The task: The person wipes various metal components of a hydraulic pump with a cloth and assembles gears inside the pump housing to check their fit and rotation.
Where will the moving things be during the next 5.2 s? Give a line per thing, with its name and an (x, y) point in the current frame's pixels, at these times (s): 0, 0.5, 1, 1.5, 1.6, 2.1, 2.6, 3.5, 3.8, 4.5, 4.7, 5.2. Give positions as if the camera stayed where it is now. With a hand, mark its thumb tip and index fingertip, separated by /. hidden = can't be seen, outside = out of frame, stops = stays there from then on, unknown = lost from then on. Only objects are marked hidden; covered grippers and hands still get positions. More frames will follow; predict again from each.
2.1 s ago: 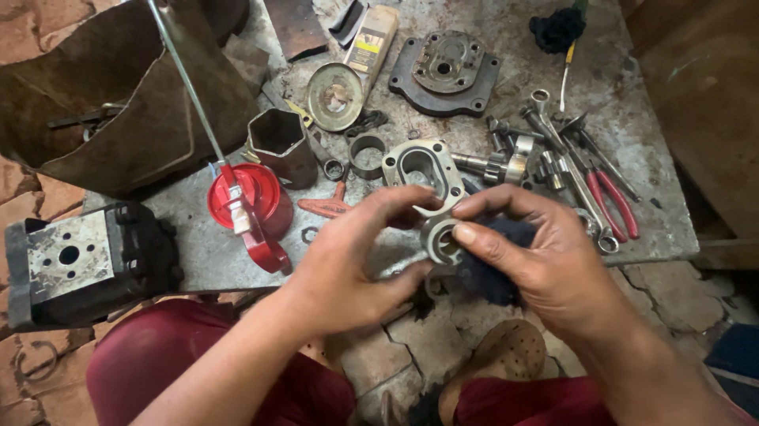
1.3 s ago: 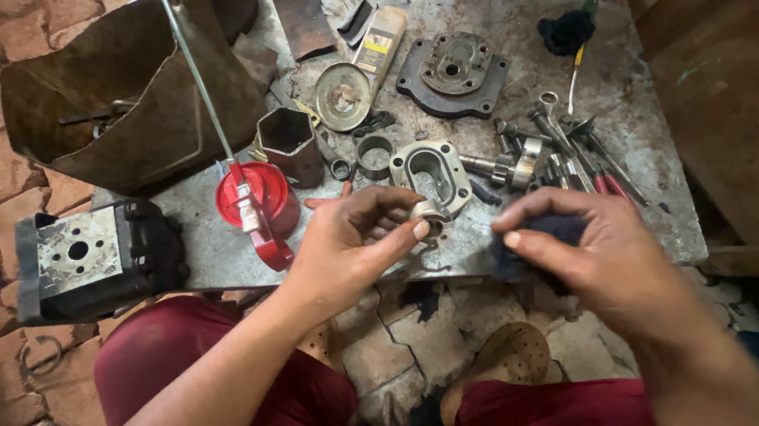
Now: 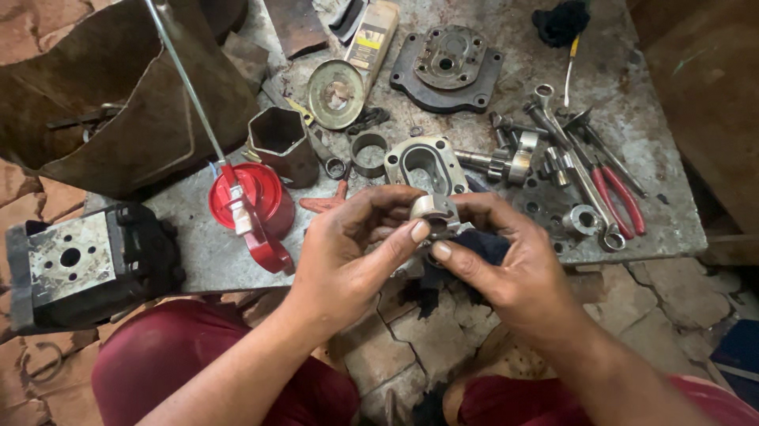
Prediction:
dark blue wiping cloth: (472, 253) (477, 251) (472, 254) (506, 221) (515, 213) (456, 229) (456, 229) (456, 229) (456, 229) (456, 229) (456, 229) hidden
silver metal bearing bushing: (434, 217) (442, 219) (442, 218) (401, 191) (400, 187) (400, 189) (413, 195) (418, 199) (417, 200) (419, 201) (420, 201) (414, 197)
silver metal bearing bushing: (582, 220) (582, 220) (582, 220) hidden hidden hidden (573, 217) (484, 224) (474, 237) (474, 238) (469, 244) (452, 221)
left hand: (420, 231)/(421, 199) (426, 236)/(423, 201) (428, 235)/(423, 198) (389, 194)/(386, 172) (384, 192)/(385, 175) (383, 187)/(384, 178) (401, 193)/(399, 183) (401, 200)/(408, 185) (398, 199)/(407, 187) (403, 200)/(409, 185) (401, 201)/(408, 187) (395, 198)/(400, 183)
right hand: (440, 252)/(439, 216) (442, 249)/(443, 213) (442, 245)/(445, 212) (494, 200)/(506, 167) (493, 202)/(507, 168) (561, 211)/(581, 174) (559, 236)/(589, 198) (496, 256)/(482, 201) (475, 267)/(483, 212) (461, 267)/(471, 214) (443, 265)/(476, 219) (452, 253)/(452, 198)

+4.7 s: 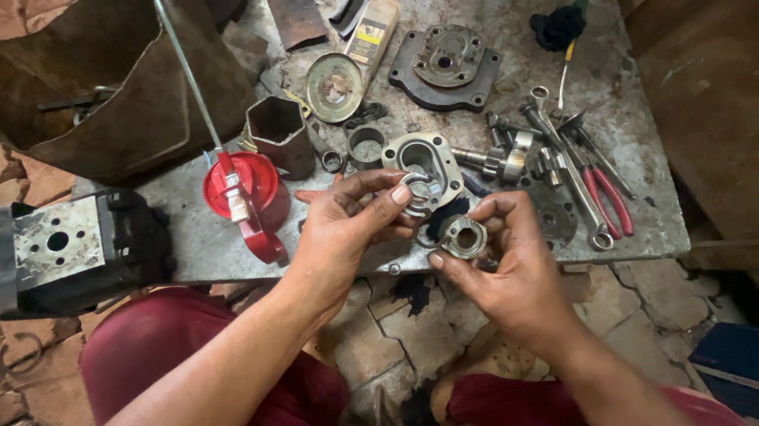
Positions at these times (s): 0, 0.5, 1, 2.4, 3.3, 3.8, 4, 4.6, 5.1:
silver metal bearing bushing: (465, 238) (448, 215) (446, 230) (435, 228) (440, 222) (437, 225) (437, 225) (439, 227) (454, 212)
right hand: (438, 258)/(472, 213) (447, 247)/(449, 192) (433, 255)/(465, 213) (424, 254)/(461, 216) (428, 249)/(448, 198) (421, 254)/(448, 205) (420, 252)/(447, 203) (418, 253)/(454, 207) (446, 239)/(471, 190)

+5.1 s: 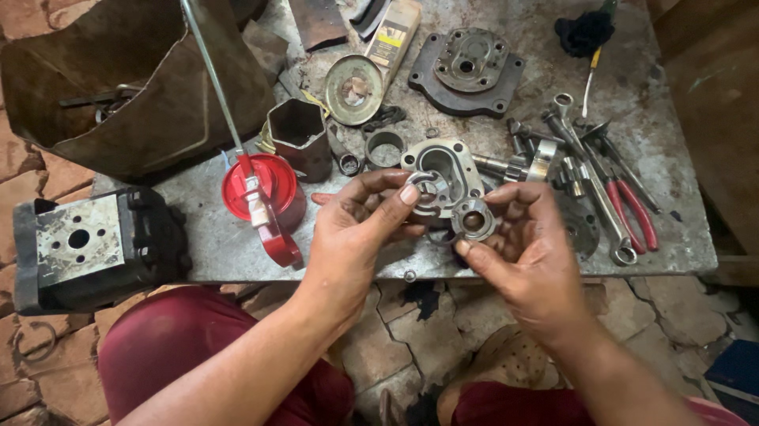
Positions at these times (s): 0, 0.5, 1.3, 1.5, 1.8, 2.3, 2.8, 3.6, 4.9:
silver metal bearing bushing: (425, 193) (430, 200) (449, 229) (450, 232) (448, 235) (446, 232) (441, 221) (431, 199) (450, 229)
silver metal bearing bushing: (473, 220) (486, 218) (495, 228) (490, 231) (488, 232) (484, 229) (513, 239) hidden (510, 235)
left hand: (405, 194)/(409, 179) (417, 206)/(424, 179) (439, 227)/(447, 200) (444, 231)/(451, 204) (445, 232)/(449, 206) (442, 227)/(446, 205) (434, 214)/(437, 194) (411, 197)/(424, 181) (439, 215)/(448, 202)
right hand: (463, 246)/(490, 197) (495, 241)/(510, 203) (510, 234)/(504, 203) (502, 237)/(494, 206) (495, 234)/(483, 204) (486, 230)/(477, 200) (522, 210)/(504, 216) (494, 257)/(494, 262) (496, 255)/(492, 209)

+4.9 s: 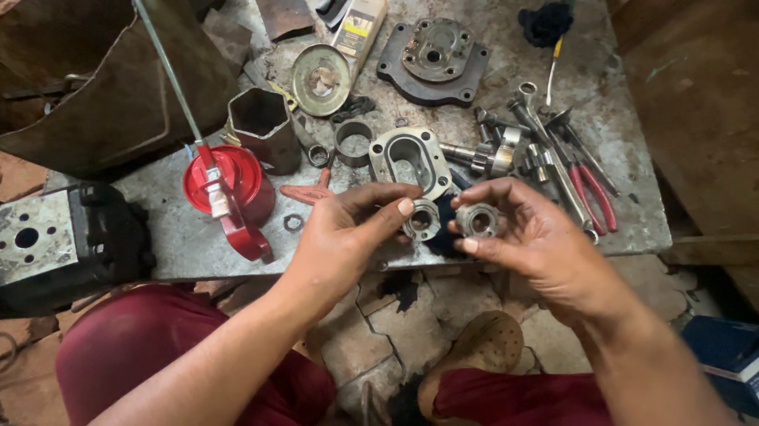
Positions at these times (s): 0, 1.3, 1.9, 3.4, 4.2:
silver metal bearing bushing: (421, 219) (421, 227) (423, 231) (428, 220) (400, 197)
silver metal bearing bushing: (479, 222) (457, 224) (460, 236) (454, 246) (428, 227)
left hand: (408, 206)/(418, 192) (409, 216)/(419, 205) (410, 219)/(417, 206) (462, 274)/(429, 193) (431, 256)/(404, 169)
right hand: (466, 243)/(462, 198) (444, 250)/(469, 204) (432, 265)/(444, 205) (417, 258)/(466, 188) (539, 208)/(558, 171)

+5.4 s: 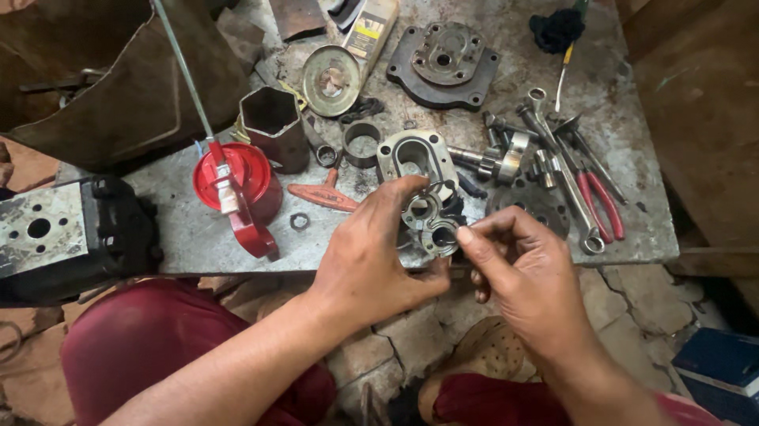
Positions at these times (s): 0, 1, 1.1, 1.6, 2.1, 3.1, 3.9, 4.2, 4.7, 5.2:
silver metal bearing bushing: (421, 209) (424, 213) (431, 219) (444, 239) (438, 234) (434, 228) (431, 225) (431, 225) (427, 219) (434, 214)
silver metal bearing bushing: (441, 237) (444, 244) (448, 251) (457, 275) (451, 269) (445, 258) (445, 255) (446, 254) (450, 244) (460, 238)
thin figure-eight seal ring: (444, 213) (478, 241) (482, 245) (452, 256) (446, 251) hidden hidden hidden hidden hidden
left hand: (442, 264)/(419, 178) (445, 271)/(429, 180) (445, 284)/(435, 187) (450, 305)/(450, 203) (445, 299)/(442, 205) (444, 292)/(435, 199) (448, 283)/(432, 197) (447, 280)/(433, 197) (448, 272)/(429, 188) (454, 277)/(434, 189)
right hand: (463, 234)/(466, 241) (494, 227)/(490, 209) (495, 230)/(497, 218) (478, 256)/(458, 231) (467, 255)/(451, 222) (446, 245)/(460, 241) (450, 240)/(446, 224) (452, 243)/(450, 226) (453, 250)/(447, 219) (464, 251)/(458, 211)

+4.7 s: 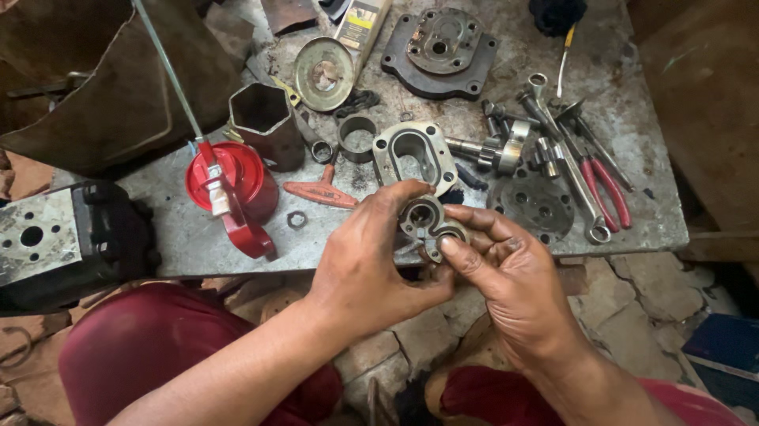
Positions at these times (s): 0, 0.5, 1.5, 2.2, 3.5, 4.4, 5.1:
silver metal bearing bushing: (421, 217) (429, 210) (410, 217) (401, 219) (455, 199) (514, 135) (485, 166)
silver metal bearing bushing: (446, 241) (457, 234) (437, 242) (431, 244) (455, 232) (503, 169) (480, 200)
pump housing with oval cavity: (414, 160) (414, 160) (414, 160) (414, 160) (414, 160) (416, 166) (435, 188)
left hand: (444, 270)/(421, 185) (449, 276)/(426, 185) (417, 217)/(414, 194) (420, 230)/(415, 195) (425, 213)/(400, 168) (428, 220)/(368, 99) (429, 230)/(424, 147)
right hand: (449, 247)/(444, 215) (461, 248)/(455, 206) (431, 273)/(433, 208) (420, 281)/(422, 212) (447, 258)/(457, 183) (487, 191)/(512, 121) (465, 227)/(487, 142)

